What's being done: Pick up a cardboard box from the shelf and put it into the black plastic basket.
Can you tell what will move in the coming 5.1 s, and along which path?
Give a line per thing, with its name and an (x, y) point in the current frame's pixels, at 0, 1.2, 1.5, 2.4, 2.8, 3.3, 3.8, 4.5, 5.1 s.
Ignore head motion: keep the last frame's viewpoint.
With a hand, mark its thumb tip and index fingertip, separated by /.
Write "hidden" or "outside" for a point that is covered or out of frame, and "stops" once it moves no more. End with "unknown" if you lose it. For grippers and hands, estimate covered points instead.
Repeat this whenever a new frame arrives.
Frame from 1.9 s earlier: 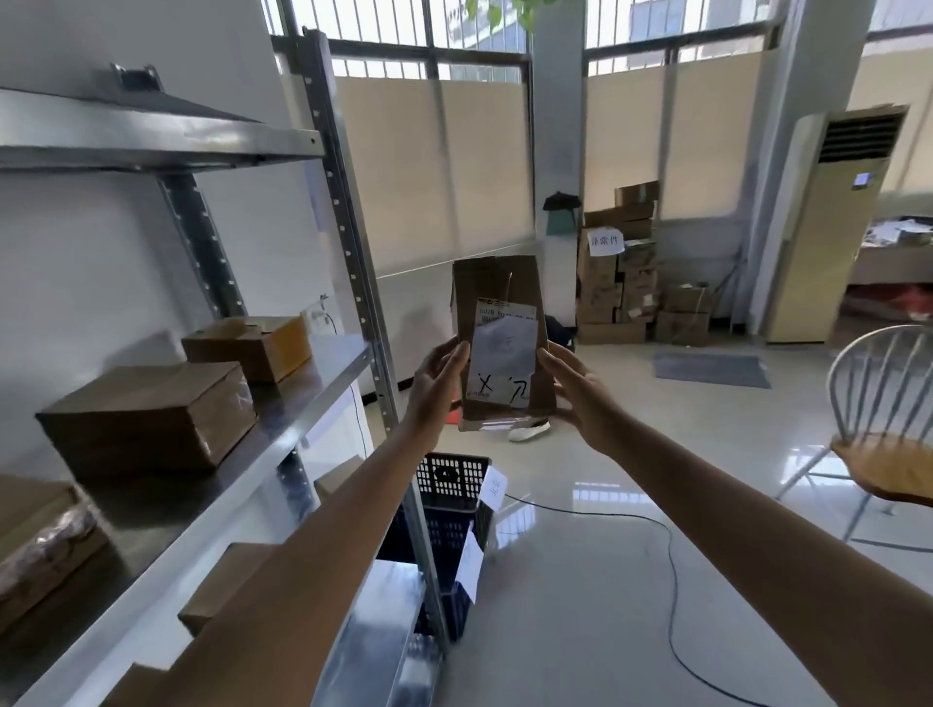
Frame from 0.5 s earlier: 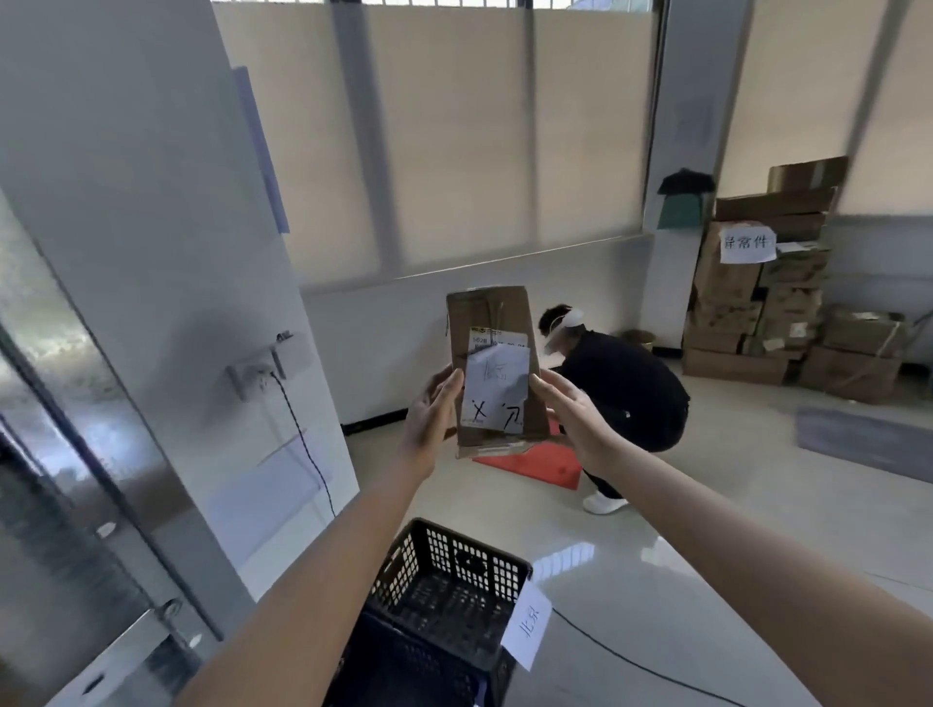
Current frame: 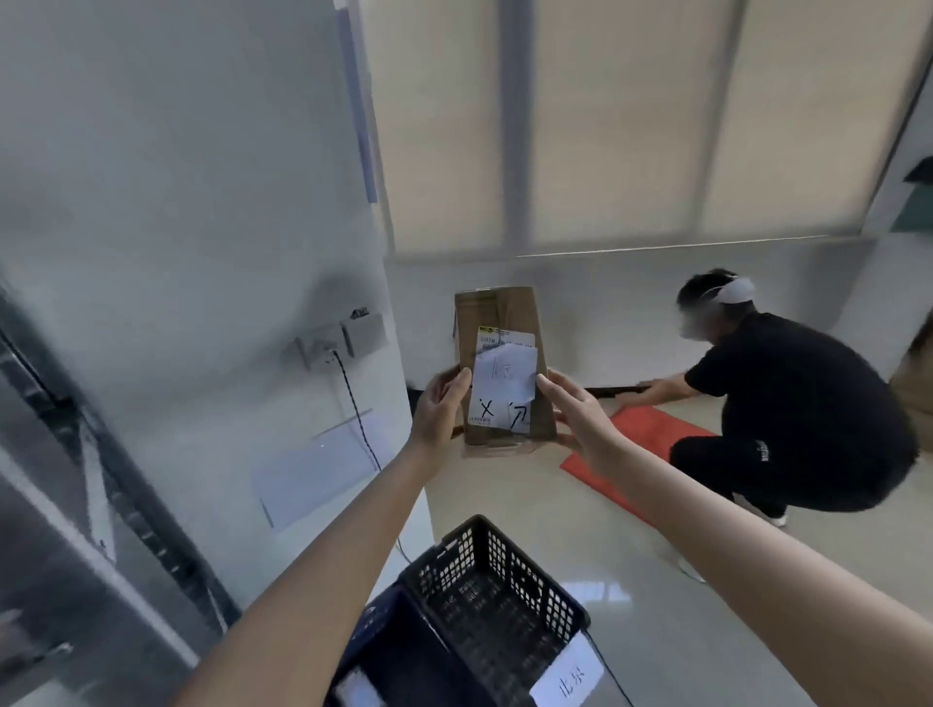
long cardboard box with X-marked white label: (503, 367) (473, 397) (500, 439) (490, 576) (483, 604) (470, 593) (460, 601) (453, 607) (453, 604)
left hand: (467, 372)/(470, 370) (444, 407)/(443, 411) (467, 451)/(465, 454) (468, 579)/(464, 577) (467, 609)/(463, 607) (458, 603)/(457, 605) (448, 614)/(448, 617) (444, 620)/(444, 621) (443, 612)/(435, 618)
right hand: (536, 379)/(533, 371) (489, 400)/(481, 398) (510, 438)/(499, 438) (498, 564)/(490, 560) (494, 593)/(487, 591) (482, 587)/(478, 587) (471, 596)/(468, 596) (465, 602)/(463, 601) (461, 600)/(465, 591)

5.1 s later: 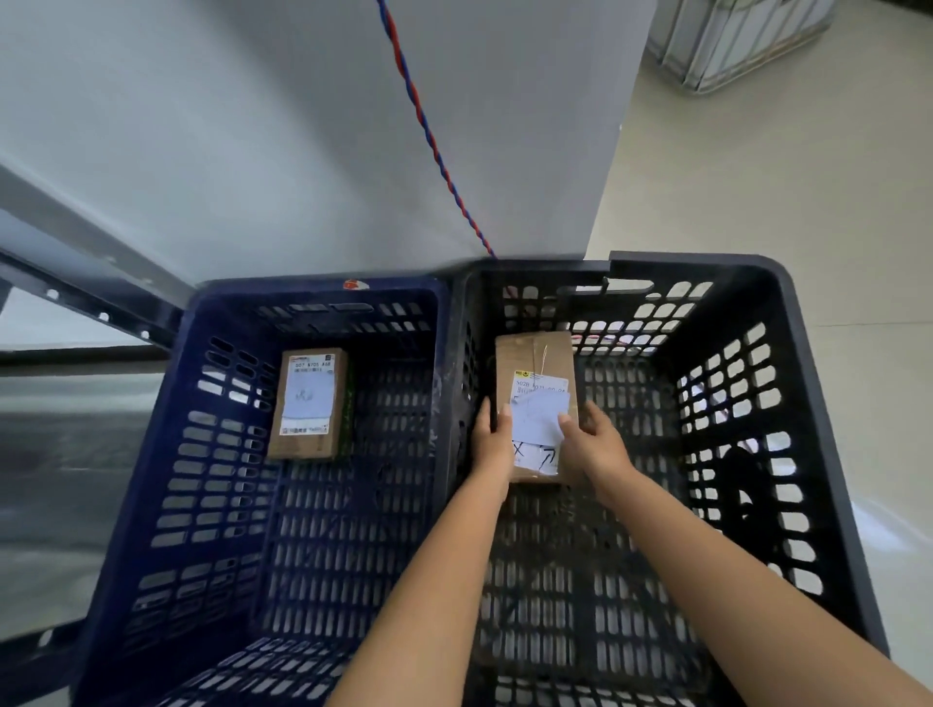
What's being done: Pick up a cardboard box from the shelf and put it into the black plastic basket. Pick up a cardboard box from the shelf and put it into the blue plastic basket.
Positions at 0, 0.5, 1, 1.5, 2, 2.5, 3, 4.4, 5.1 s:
long cardboard box with X-marked white label: (536, 405) (530, 450) (530, 450) (530, 450) (530, 450) hidden hidden hidden hidden
left hand: (503, 403)/(489, 393) (480, 260)/(433, 204) unknown
right hand: (560, 412)/(586, 399) (539, 280)/(578, 216) unknown

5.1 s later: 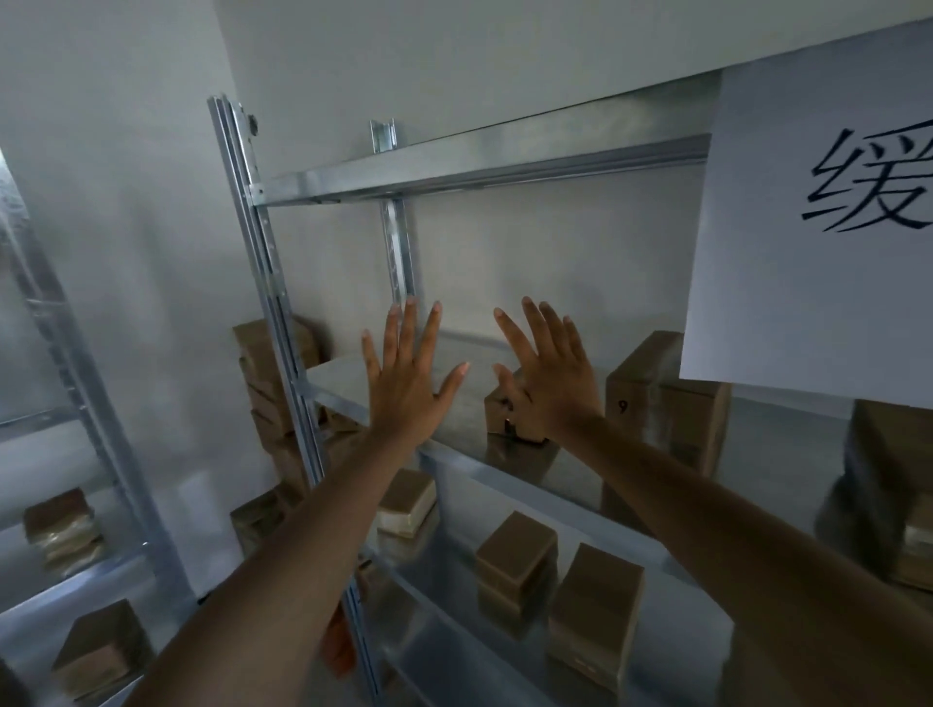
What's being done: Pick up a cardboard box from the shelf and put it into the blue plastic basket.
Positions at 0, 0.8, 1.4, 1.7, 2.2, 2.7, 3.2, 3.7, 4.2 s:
small cardboard box with white label: (510, 413) (510, 413) (523, 401) (522, 393) (511, 337) (510, 335) (508, 337) (503, 344) (514, 352)
left hand: (465, 362)/(433, 308) (497, 339)/(481, 301) (502, 375)/(513, 389) (498, 384)/(511, 378) (492, 337)/(501, 319) (509, 332)/(501, 328) (500, 336)/(512, 331) (497, 368)/(474, 309) (473, 314)/(485, 346)
right hand: (500, 363)/(505, 313) (539, 342)/(575, 314) (547, 392)/(538, 398) (546, 395)/(543, 391) (542, 338)/(536, 328) (541, 337)/(535, 325) (525, 342)/(534, 327) (513, 349)/(519, 364) (539, 364)/(547, 359)

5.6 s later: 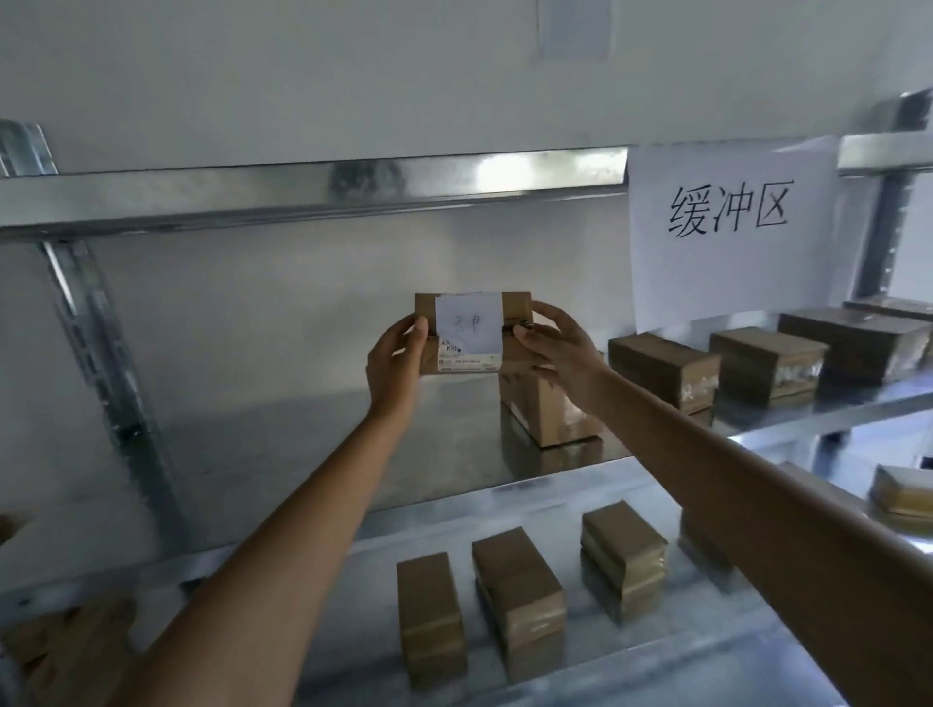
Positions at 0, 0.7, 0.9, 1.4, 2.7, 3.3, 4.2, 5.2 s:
small cardboard box with white label: (474, 332) (782, 354) outside outside outside outside outside outside
left hand: (426, 318)/(427, 319) (714, 326)/(716, 321) (855, 341)/(860, 340) outside outside outside outside outside
right hand: (516, 333)/(520, 309) (855, 375)/(873, 337) outside outside outside outside outside outside

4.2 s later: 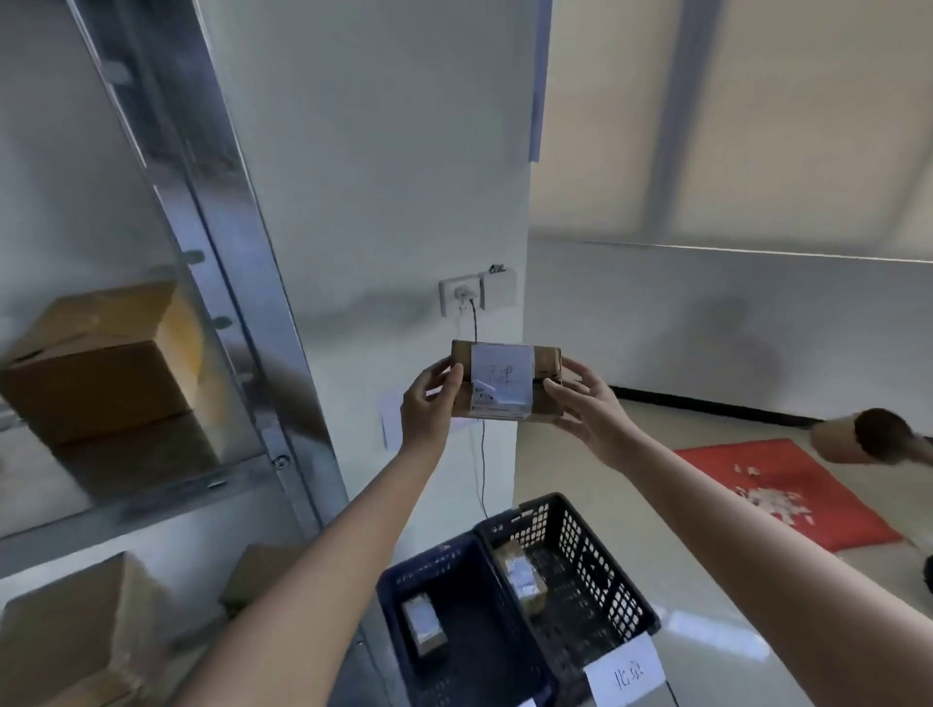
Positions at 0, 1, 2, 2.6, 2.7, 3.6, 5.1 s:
small cardboard box with white label: (504, 380) (483, 581) (452, 587) (454, 591) (456, 592) (449, 596) (462, 602)
left hand: (458, 366)/(456, 362) (448, 568)/(440, 556) (434, 596)/(428, 590) (436, 604)/(431, 601) (437, 607)/(432, 601) (436, 617)/(429, 610) (436, 554)/(416, 530)
right hand: (546, 388)/(552, 361) (501, 565)/(500, 536) (467, 580)/(468, 568) (469, 582)/(468, 574) (472, 583)/(472, 575) (466, 588)/(465, 586) (457, 541)/(460, 508)

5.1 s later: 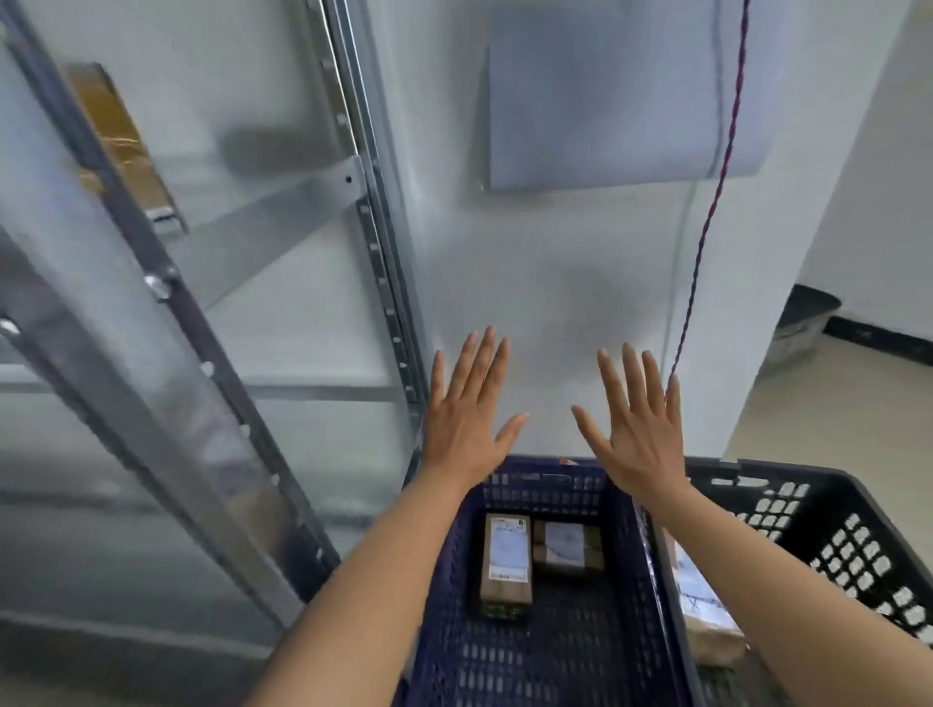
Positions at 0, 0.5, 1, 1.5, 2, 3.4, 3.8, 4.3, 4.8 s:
left hand: (523, 409)/(495, 341) (524, 161)/outside unknown
right hand: (580, 408)/(608, 352) (620, 159)/(685, 15) unknown

